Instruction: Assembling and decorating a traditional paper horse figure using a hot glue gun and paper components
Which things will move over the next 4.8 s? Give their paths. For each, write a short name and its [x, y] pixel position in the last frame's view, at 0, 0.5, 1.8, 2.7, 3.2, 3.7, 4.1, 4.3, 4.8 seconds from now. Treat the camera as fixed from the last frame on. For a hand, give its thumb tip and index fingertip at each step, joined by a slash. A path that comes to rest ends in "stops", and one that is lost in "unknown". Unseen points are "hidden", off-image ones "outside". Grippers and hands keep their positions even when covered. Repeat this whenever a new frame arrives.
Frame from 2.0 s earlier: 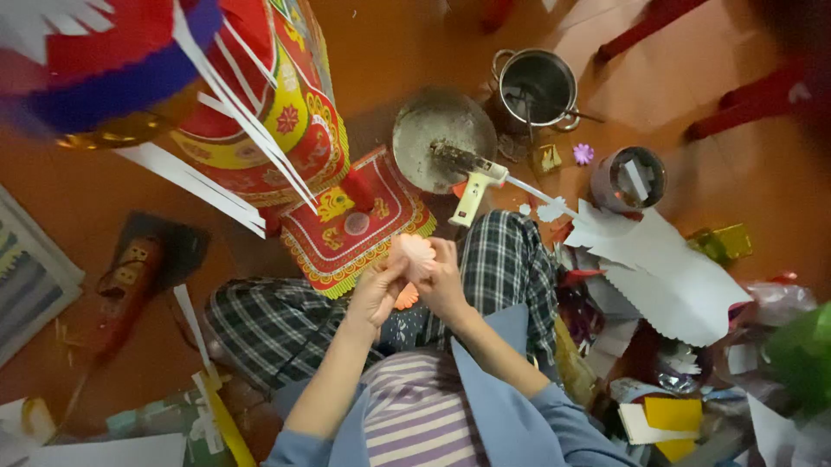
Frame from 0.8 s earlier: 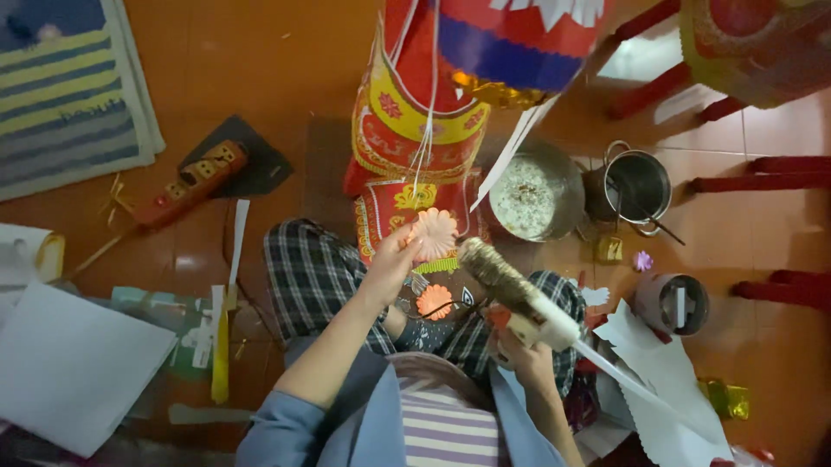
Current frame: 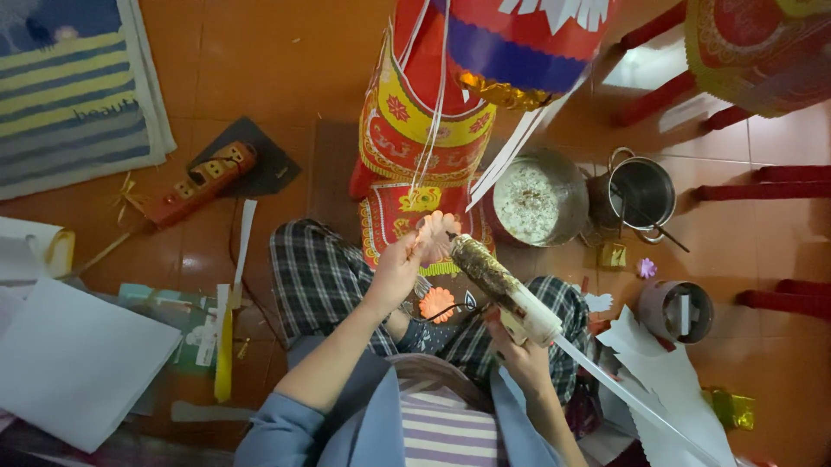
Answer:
cream hot glue gun: [512, 296] [504, 293] [559, 227] stops
large peach paper flower: [438, 235] [436, 235] [421, 225] [431, 244] [460, 269] [451, 276] [444, 262] [443, 266] [464, 262]
small purple paper flower: hidden hidden [457, 259] [478, 259] [480, 272] [481, 275] [486, 271] [498, 262] [467, 269]
left hand: [424, 242]/[429, 250] [426, 241]/[432, 236] [419, 225]/[422, 224] [425, 246]/[426, 248] [458, 270]/[461, 258] [441, 281]/[444, 273] [438, 263]/[443, 252] [435, 270]/[438, 259] [469, 274]/[472, 278]
right hand: [495, 322]/[490, 318] [489, 321]/[486, 312] [461, 273]/[465, 272] [488, 269]/[515, 237] [475, 282]/[499, 247] [479, 276]/[479, 272] [497, 271]/[499, 267] [498, 262]/[503, 256] [459, 280]/[463, 274]

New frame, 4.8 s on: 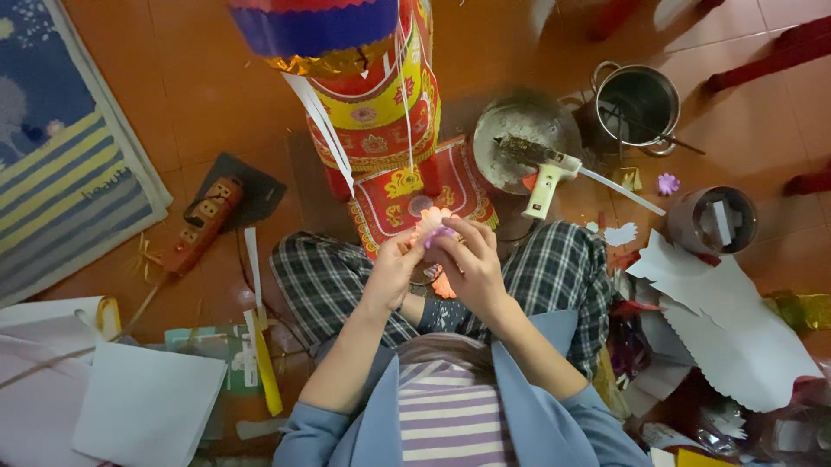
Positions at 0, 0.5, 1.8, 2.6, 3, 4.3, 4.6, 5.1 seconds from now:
cream hot glue gun: [547, 163] [547, 163] [547, 163] [547, 163] [547, 163] [560, 178] [519, 231] [467, 263]
large peach paper flower: [434, 228] [438, 234] [449, 245] [446, 247] [453, 234] [400, 222] [403, 214] [389, 214]
left hand: [442, 239]/[444, 243] [436, 236]/[440, 233] [448, 250]/[440, 252] [446, 247]/[434, 229] [424, 240]/[415, 219] [392, 214]/[391, 216] [393, 216]/[398, 219] [377, 220]/[383, 216]
right hand: [435, 247]/[436, 241] [467, 253]/[449, 233] [472, 231]/[481, 199] [494, 211]/[488, 199] [455, 234]/[460, 239] [528, 202]/[553, 203] [485, 264]/[486, 256] [456, 295]/[454, 290]

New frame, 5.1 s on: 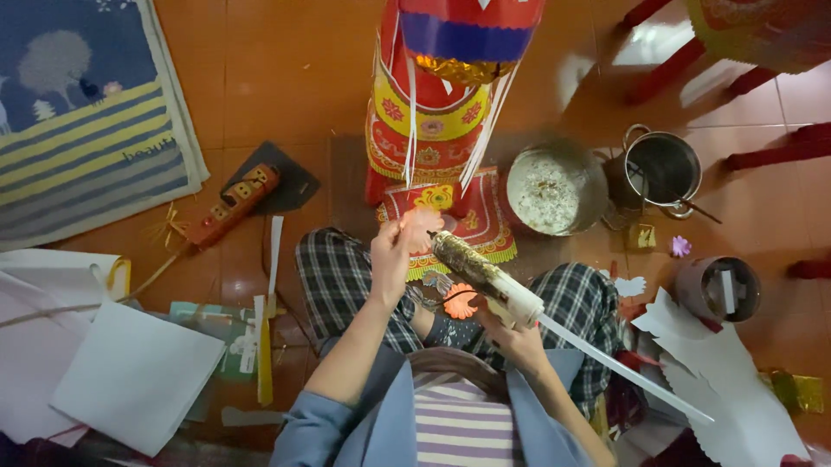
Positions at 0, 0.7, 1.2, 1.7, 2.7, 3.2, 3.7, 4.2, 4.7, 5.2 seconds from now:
cream hot glue gun: [491, 284] [485, 282] [491, 279] [573, 216] [584, 293] [584, 293] [584, 293] [584, 293] [584, 293] hidden
large peach paper flower: [421, 227] [436, 226] [435, 228] [437, 230] [515, 286] [512, 249] outside outside outside outside
small purple paper flower: hidden hidden hidden hidden [505, 285] [502, 242] outside outside outside outside
left hand: [408, 230]/[414, 227] [422, 232]/[425, 224] [417, 234]/[420, 223] [422, 231]/[427, 236] [469, 283]/[443, 206] [472, 176]/[448, 147] outside outside outside outside
right hand: [476, 313]/[474, 308] [471, 306]/[473, 308] [476, 305]/[480, 314] [554, 218]/[551, 231] [518, 268]/[546, 266] [523, 198]/[550, 208] outside outside outside outside

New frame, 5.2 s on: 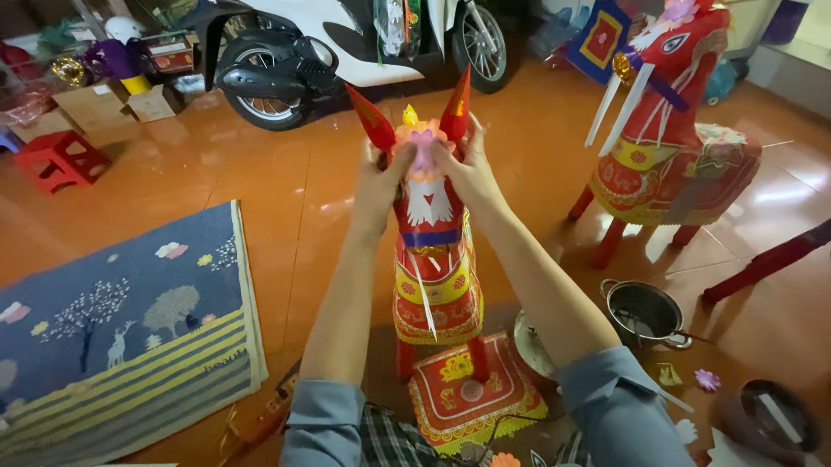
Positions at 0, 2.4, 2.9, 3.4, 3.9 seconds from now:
cream hot glue gun: hidden [566, 330] [541, 315] [522, 285] [520, 283]
large peach paper flower: [422, 148] [393, 160] stops
small purple paper flower: [422, 149] [393, 159] stops
left hand: [415, 152]/[391, 134] [385, 214]/[392, 205] [411, 210]/[407, 215] stops
right hand: [429, 146]/[461, 108] [534, 363]/[539, 338] [515, 345]/[512, 314] [513, 330]/[495, 313] [516, 324]/[496, 308]

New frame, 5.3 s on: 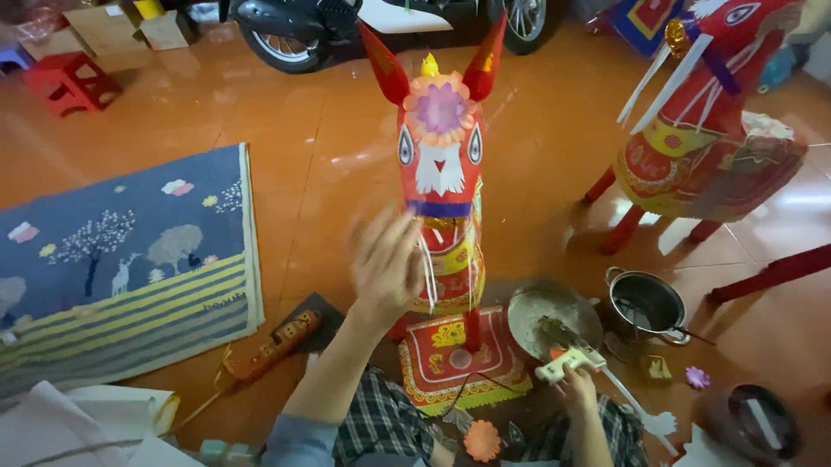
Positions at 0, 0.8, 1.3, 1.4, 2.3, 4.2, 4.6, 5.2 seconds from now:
large peach paper flower: [439, 109] [439, 109] [439, 109] [439, 109] [460, 109] hidden hidden hidden
small purple paper flower: [440, 108] [440, 108] [440, 108] [440, 108] [459, 106] hidden hidden hidden
decorated red paper horse: [444, 253] [444, 253] [444, 253] [444, 253] [441, 230] [575, 120] [576, 112] [576, 112]
left hand: [418, 259]/[411, 227] [138, 443]/[167, 460] [230, 378]/[237, 385] [261, 356]/[272, 366] [391, 337]/[387, 326] unknown
right hand: [561, 369]/[563, 370] [531, 302]/[543, 281] [514, 428]/[508, 411] [584, 389]/[582, 376] [464, 325]/[471, 315] [537, 188]/[546, 185] [525, 166]/[522, 174] [448, 437]/[465, 437]

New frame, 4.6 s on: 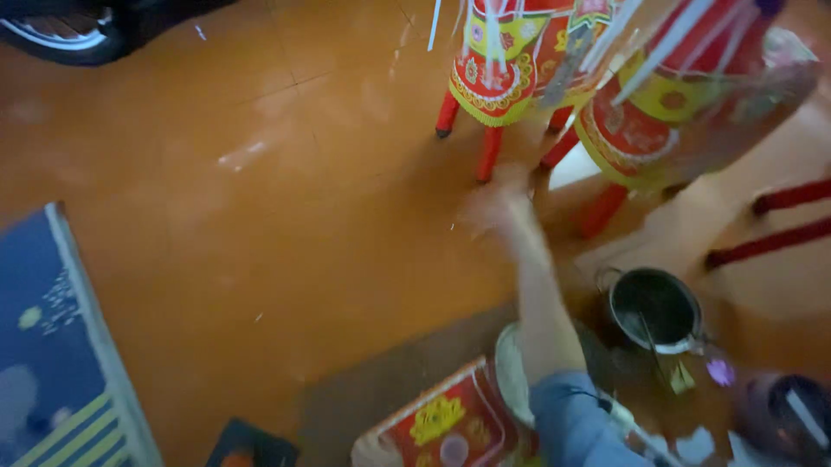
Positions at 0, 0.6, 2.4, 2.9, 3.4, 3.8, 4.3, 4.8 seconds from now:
plain red paper horse: [795, 227] [795, 227] [795, 227] outside outside outside [396, 338] [374, 349]
left hand: [385, 437]/[378, 444] outside unknown
right hand: [478, 188]/[475, 196] outside outside/[822, 346] outside outside [822, 299]/outside outside/[316, 453] outside

